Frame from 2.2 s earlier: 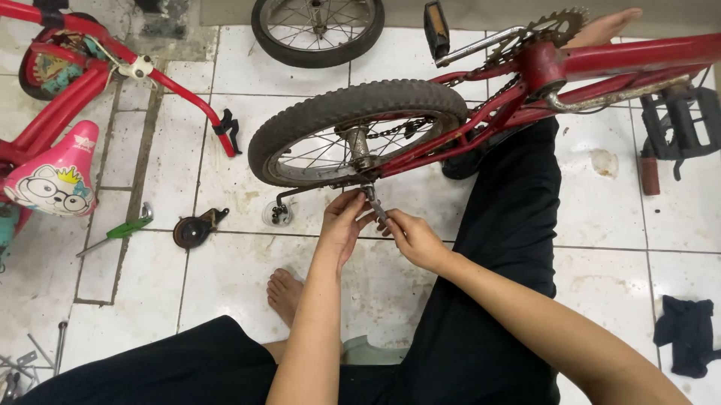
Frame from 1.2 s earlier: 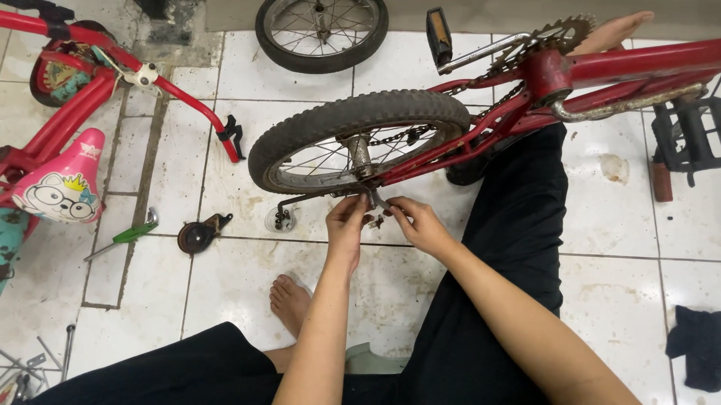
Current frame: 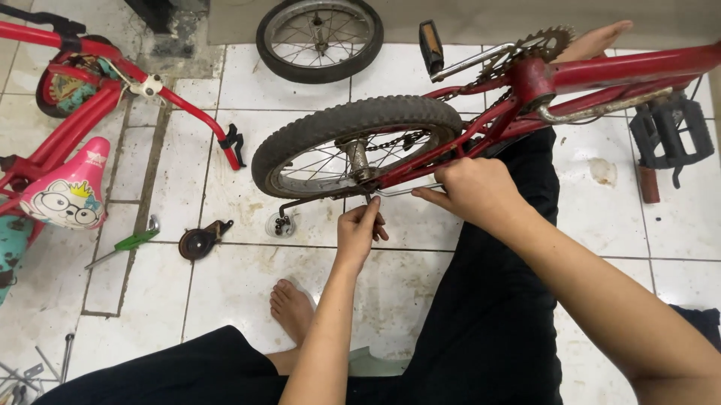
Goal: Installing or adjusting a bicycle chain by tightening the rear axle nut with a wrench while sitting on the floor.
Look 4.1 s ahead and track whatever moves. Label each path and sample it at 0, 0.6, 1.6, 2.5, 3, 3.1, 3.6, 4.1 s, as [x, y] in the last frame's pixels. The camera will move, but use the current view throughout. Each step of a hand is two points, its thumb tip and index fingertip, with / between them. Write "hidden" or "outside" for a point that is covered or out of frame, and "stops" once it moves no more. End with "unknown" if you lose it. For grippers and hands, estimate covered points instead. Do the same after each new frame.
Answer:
silver offset ring wrench: [412, 189] [412, 209] [377, 214] [401, 202] [417, 190] [414, 204] [383, 216] [375, 211]
left hand: [379, 202]/[382, 226] [348, 202]/[361, 199] [381, 212]/[386, 209] [381, 204]/[373, 217] [348, 197]/[365, 217] [352, 203]/[371, 205] [387, 212]/[387, 208] [379, 205]/[384, 205]
right hand: [421, 193]/[449, 190] [433, 211]/[433, 208] [387, 228]/[380, 226] [412, 197]/[415, 208] [433, 192]/[442, 185] [437, 201]/[451, 203] [402, 230]/[396, 242] [386, 225]/[376, 226]

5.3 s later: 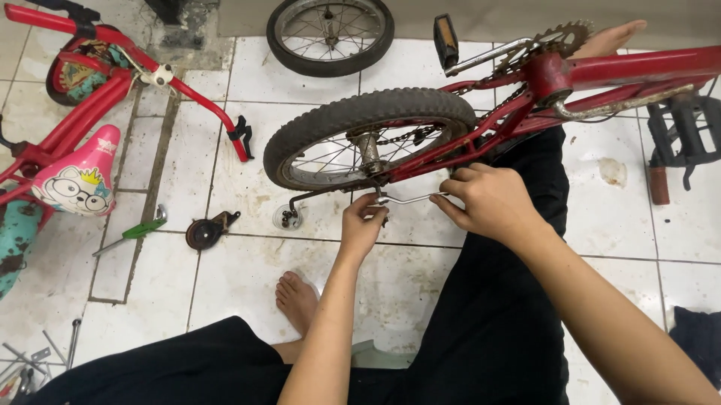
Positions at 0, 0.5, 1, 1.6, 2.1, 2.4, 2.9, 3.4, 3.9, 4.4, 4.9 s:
silver offset ring wrench: [417, 199] [390, 227] [392, 205] [389, 203] [405, 193] [418, 185] [413, 203] [390, 217] [381, 203] [397, 195] [418, 197]
left hand: [384, 213]/[382, 197] [406, 216]/[408, 205] [383, 202]/[383, 198] [381, 207]/[377, 196] [364, 204]/[368, 191] [367, 206]/[370, 192] [359, 191]/[359, 186] [360, 192]/[361, 188] [362, 200]/[366, 197] [355, 199]/[361, 196] [363, 198]/[362, 198]
right hand: [438, 197]/[447, 193] [396, 238]/[388, 237] [404, 215]/[397, 213] [400, 214]/[393, 211] [423, 197]/[417, 193] [440, 184]/[440, 183] [445, 204]/[442, 202] [403, 233]/[394, 228] [387, 210]/[383, 210] [411, 198]/[405, 197] [446, 194]/[447, 194]

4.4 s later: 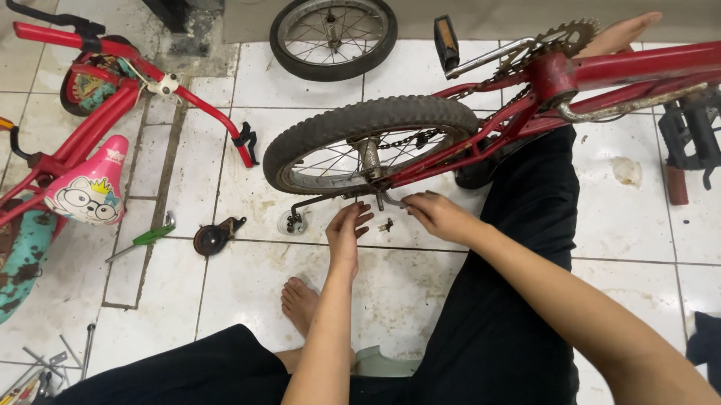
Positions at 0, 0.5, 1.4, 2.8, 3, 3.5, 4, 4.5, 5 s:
silver offset ring wrench: [398, 204] [418, 206] [396, 247] [400, 207] [415, 202] [415, 217] [408, 231] [389, 217] [397, 208]
left hand: [356, 208]/[363, 205] [364, 206]/[364, 206] [362, 215]/[369, 204] [326, 143]/[302, 66] [331, 142]/[325, 133] [340, 139]/[329, 134] [305, 154]/[300, 130] [304, 152]/[303, 136] [310, 153]/[309, 133]
right hand: [412, 207]/[406, 206] [447, 203]/[448, 202] [406, 261]/[401, 258] [416, 215]/[410, 210] [435, 202]/[435, 198] [441, 211]/[440, 207] [423, 242]/[415, 233] [395, 228]/[390, 225] [410, 215]/[403, 212]

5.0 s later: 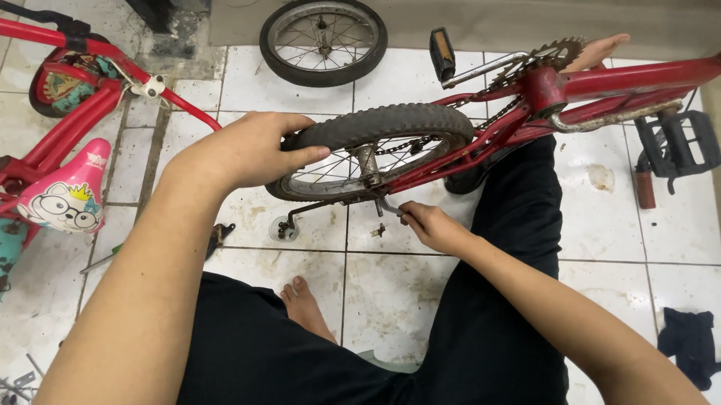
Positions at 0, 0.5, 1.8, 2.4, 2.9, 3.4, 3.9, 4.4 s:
silver offset ring wrench: [394, 209] [413, 197] [387, 210] [414, 196] [389, 226] [388, 210] [411, 198] [402, 228]
right hand: [407, 216]/[400, 214] [442, 194]/[433, 190] [398, 216]/[395, 216] [433, 192]/[434, 190] [399, 237]/[391, 235] [395, 213]/[389, 211] [434, 198]/[429, 195] [417, 235]/[407, 233]

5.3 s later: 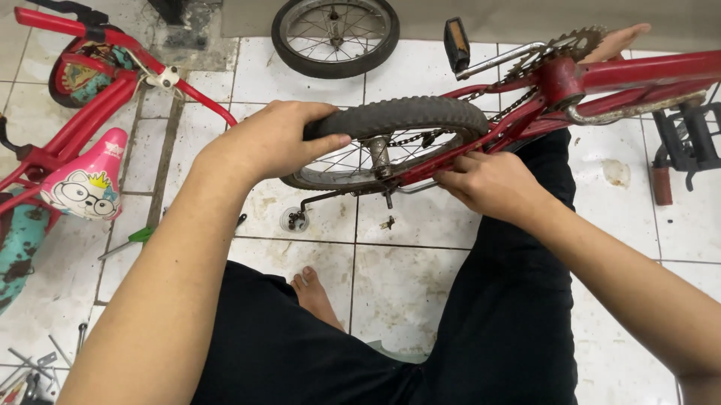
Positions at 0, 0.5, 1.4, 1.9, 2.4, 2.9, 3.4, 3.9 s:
silver offset ring wrench: [424, 187] [427, 189] [425, 203] [392, 229] [416, 199] [422, 203] [400, 220] [398, 203]
right hand: [444, 180]/[446, 178] [448, 188]/[446, 183] [449, 207]/[444, 200] [395, 235]/[388, 233] [432, 202]/[429, 198] [441, 200]/[442, 197] [411, 229]/[405, 225] [409, 208]/[403, 205]

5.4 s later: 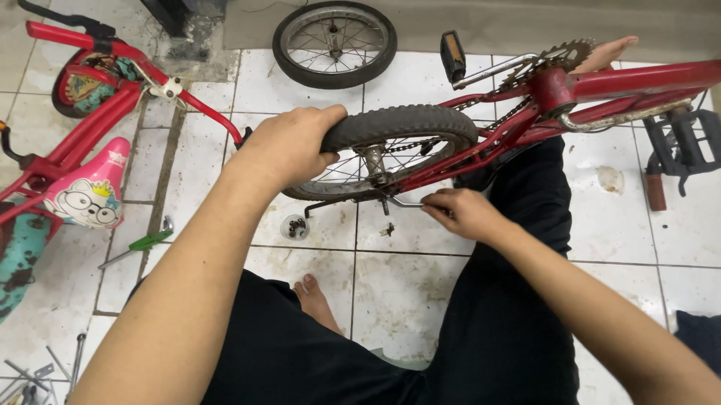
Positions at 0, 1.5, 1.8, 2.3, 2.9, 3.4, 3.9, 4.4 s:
silver offset ring wrench: [413, 205] [416, 201] [418, 201] [404, 221] [413, 202] [417, 209] [394, 219] [416, 201]
left hand: [330, 157]/[343, 115] [332, 155]/[343, 113] [334, 159]/[344, 116] [330, 154]/[340, 112] [329, 157]/[340, 115] [326, 156]/[338, 116] [325, 155]/[334, 127] [326, 153]/[335, 123]
right hand: [429, 208]/[425, 204] [430, 203]/[428, 199] [434, 200]/[435, 197] [419, 228]/[411, 227] [426, 203]/[420, 201] [436, 209]/[440, 207] [404, 230]/[400, 229] [430, 201]/[433, 199]

